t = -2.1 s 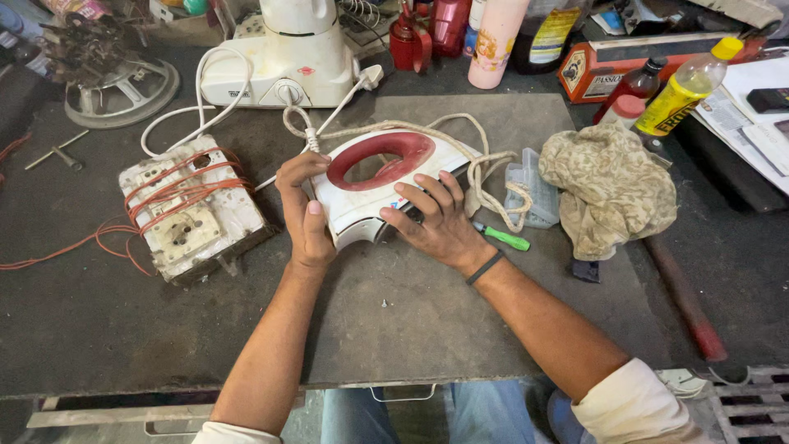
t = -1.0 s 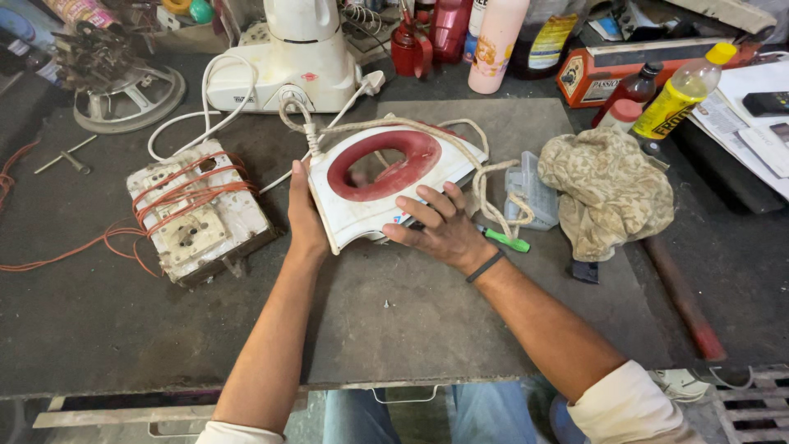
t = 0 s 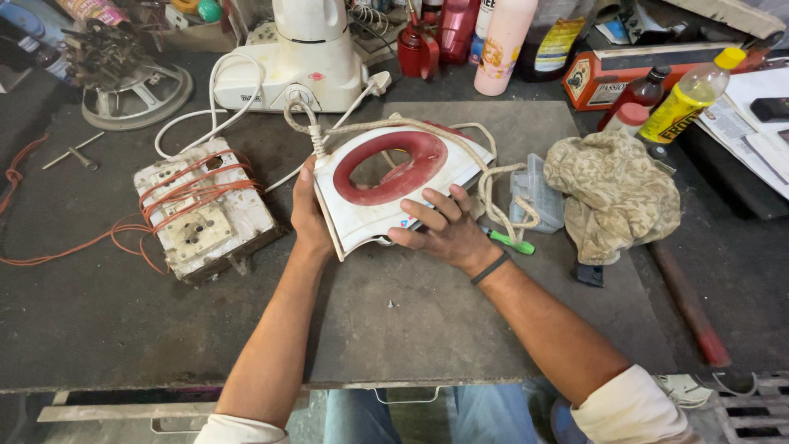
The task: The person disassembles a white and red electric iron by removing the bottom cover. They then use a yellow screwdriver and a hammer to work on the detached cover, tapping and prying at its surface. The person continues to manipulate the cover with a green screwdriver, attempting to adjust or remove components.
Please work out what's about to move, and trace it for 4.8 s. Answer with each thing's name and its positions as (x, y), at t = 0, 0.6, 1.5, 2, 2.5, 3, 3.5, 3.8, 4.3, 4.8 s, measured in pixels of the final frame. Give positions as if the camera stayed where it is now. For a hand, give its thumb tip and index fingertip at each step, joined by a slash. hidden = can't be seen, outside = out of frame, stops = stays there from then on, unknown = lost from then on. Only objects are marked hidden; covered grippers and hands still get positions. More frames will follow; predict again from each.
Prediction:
white and red electric iron: (392, 184) (388, 185) (383, 172) (382, 169) (382, 160) (341, 147) (333, 145) (338, 146) (345, 148) (364, 148)
white plastic iron cover: (328, 218) (327, 217) (345, 199) (355, 190) (377, 200) (321, 179) (313, 175) (321, 179) (333, 178) (365, 185)
left hand: (303, 170)/(332, 149) (303, 170)/(326, 181) (330, 171)/(334, 145) (341, 176)/(334, 139) (369, 212)/(332, 135) (307, 189)/(283, 127) (301, 189)/(282, 135) (308, 189)/(276, 130) (321, 190)/(289, 125) (354, 194)/(311, 129)
right hand: (394, 228)/(387, 229) (390, 228)/(381, 227) (400, 230)/(407, 191) (398, 229)/(423, 186) (413, 212)/(428, 161) (456, 174)/(460, 160) (504, 154)/(517, 142) (425, 221)/(426, 216) (433, 191)/(429, 170) (401, 231)/(441, 184)

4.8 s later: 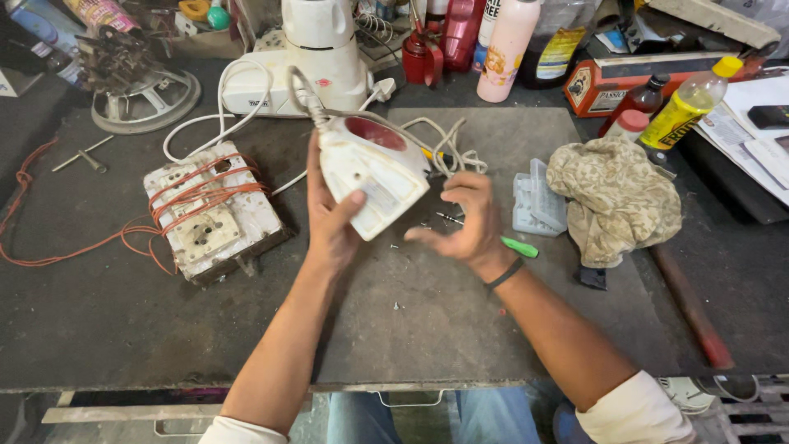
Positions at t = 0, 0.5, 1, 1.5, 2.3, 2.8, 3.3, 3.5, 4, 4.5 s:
white and red electric iron: (374, 152) (393, 164) (389, 171) (381, 166) (385, 165) (393, 168) (394, 167) (393, 168) (392, 162) (384, 153)
white plastic iron cover: (374, 187) (397, 214) (488, 180) (486, 159) (438, 234) (434, 216) (435, 212) (435, 211) (430, 202) (421, 198)
left hand: (364, 196)/(321, 133) (355, 184)/(357, 141) (369, 194)/(347, 136) (353, 191)/(328, 127) (370, 199)/(338, 130) (382, 204)/(352, 133) (384, 204)/(352, 132) (385, 205)/(351, 132) (391, 211)/(363, 135) (376, 208)/(363, 137)
right hand: (407, 234)/(448, 188) (378, 266)/(429, 192) (536, 231)/(481, 148) (543, 178)/(487, 140) (436, 291)/(476, 206) (410, 270)/(465, 199) (410, 269)/(460, 195) (407, 266)/(457, 195) (398, 255)/(445, 190) (394, 254)/(433, 185)

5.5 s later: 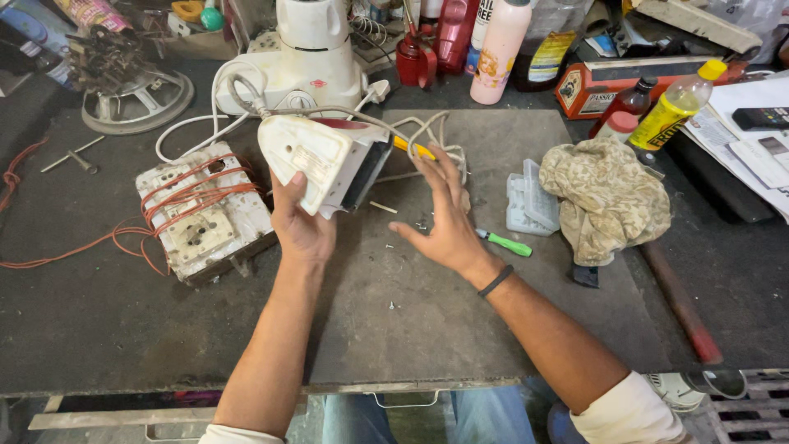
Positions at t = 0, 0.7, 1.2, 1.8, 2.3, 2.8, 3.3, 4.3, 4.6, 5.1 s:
white and red electric iron: (339, 150) (359, 149) (379, 154) (380, 151) (377, 162) (358, 158) (336, 157) (328, 149) (309, 140) (308, 144)
white plastic iron cover: (304, 159) (340, 160) (380, 180) (383, 187) (461, 194) (473, 174) (489, 163) (390, 225) (398, 241) (435, 251)
left hand: (299, 178)/(287, 136) (338, 187)/(316, 131) (368, 199)/(343, 127) (354, 198)/(331, 126) (356, 190)/(329, 125) (336, 191)/(311, 122) (305, 192)/(285, 133) (284, 183)/(277, 135) (279, 182)/(269, 130) (277, 185)/(270, 133)
right hand: (393, 228)/(422, 157) (398, 209)/(413, 149) (427, 190)/(420, 171) (437, 193)/(433, 192) (495, 157)/(476, 154) (511, 147)/(489, 143) (525, 142)/(506, 134) (420, 204)/(412, 207) (429, 217)/(422, 215) (424, 206)/(412, 205)

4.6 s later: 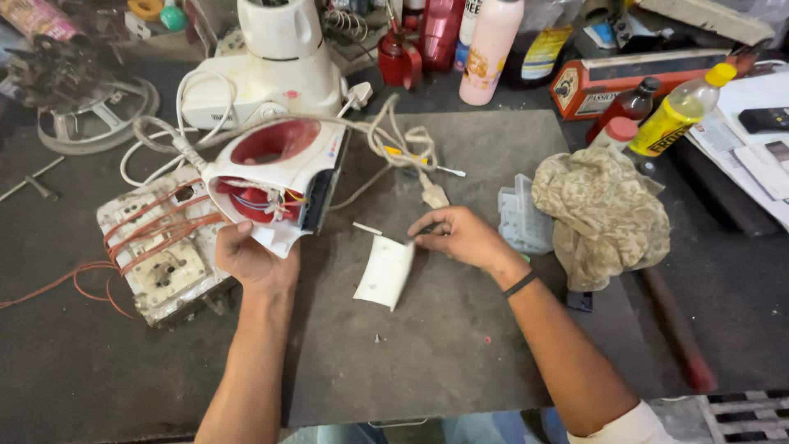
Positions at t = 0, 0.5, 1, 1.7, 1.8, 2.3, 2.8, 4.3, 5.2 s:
white and red electric iron: (279, 175) (277, 180) (289, 178) (307, 191) (309, 192) (307, 188) (330, 192) (357, 208) (374, 227)
white plastic iron cover: (386, 270) (425, 286) (426, 291) (427, 293) (427, 293) (427, 292) (423, 293) (423, 294) (451, 257)
left hand: (246, 228)/(233, 165) (244, 231)/(234, 168) (256, 233)/(239, 167) (280, 239)/(246, 162) (281, 239)/(249, 162) (275, 228)/(244, 160) (299, 237)/(269, 158) (337, 253)/(318, 166) (370, 282)/(378, 198)
right hand: (419, 243)/(412, 239) (412, 236)/(400, 233) (409, 268)/(388, 241) (414, 259)/(393, 229) (408, 253)/(394, 224) (401, 260)/(389, 245) (399, 259)/(387, 239) (404, 260)/(403, 249) (476, 206)/(468, 196)

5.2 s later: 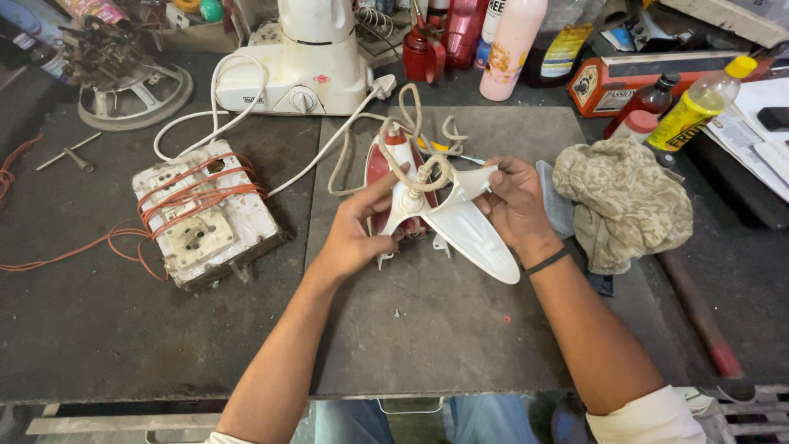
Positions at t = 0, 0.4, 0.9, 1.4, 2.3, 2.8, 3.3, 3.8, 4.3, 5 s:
white plastic iron cover: (470, 227) (449, 235) (428, 254) (417, 259) (416, 246) (385, 254) (408, 276) (443, 287) (437, 288) (437, 274)
yellow-handled screwdriver: (444, 149) (444, 149) (444, 149) (444, 149) (444, 149) (444, 149) (444, 149) (452, 153) (454, 156) (471, 174)
left hand: (392, 246)/(404, 167) (377, 223)/(375, 164) (414, 263)/(417, 229) (402, 256)/(423, 231) (393, 252)/(416, 219) (365, 223)/(380, 205) (397, 246)/(425, 235) (436, 275)/(457, 244) (430, 271)/(445, 254) (421, 257)/(430, 239)
right hand: (495, 178)/(487, 170) (484, 183)/(480, 175) (461, 212)/(464, 197) (438, 234)/(436, 218) (492, 206)/(466, 178) (454, 199)/(453, 169) (466, 192)/(474, 154) (489, 176)/(496, 173) (473, 181)/(476, 177) (488, 193)/(500, 195)

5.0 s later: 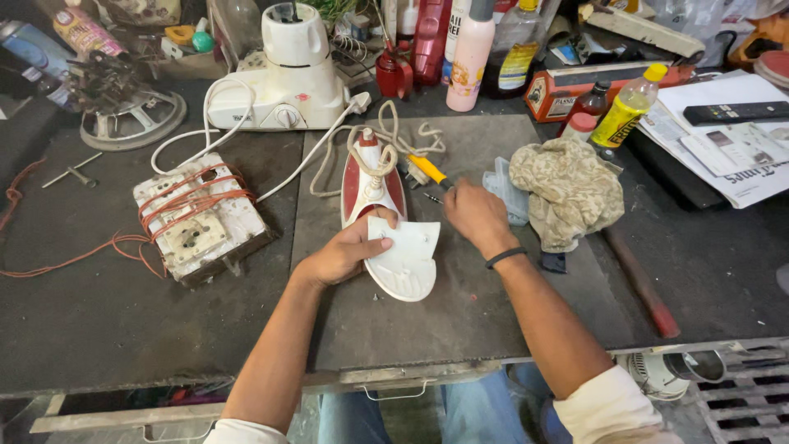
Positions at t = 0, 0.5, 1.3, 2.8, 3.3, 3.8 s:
white plastic iron cover: (403, 257) (406, 258) (400, 244) stops
yellow-handled screwdriver: (435, 175) (458, 210) (451, 237) (444, 226) (471, 254) (463, 249)
left hand: (389, 243)/(396, 228) (397, 246)/(412, 211) (391, 229)/(401, 212) (391, 232)/(379, 219) stops
right hand: (451, 191)/(462, 193) (475, 248)/(480, 230) (483, 250)/(481, 237) (491, 253)/(486, 248) (494, 258)/(493, 250) (490, 258)/(490, 254)

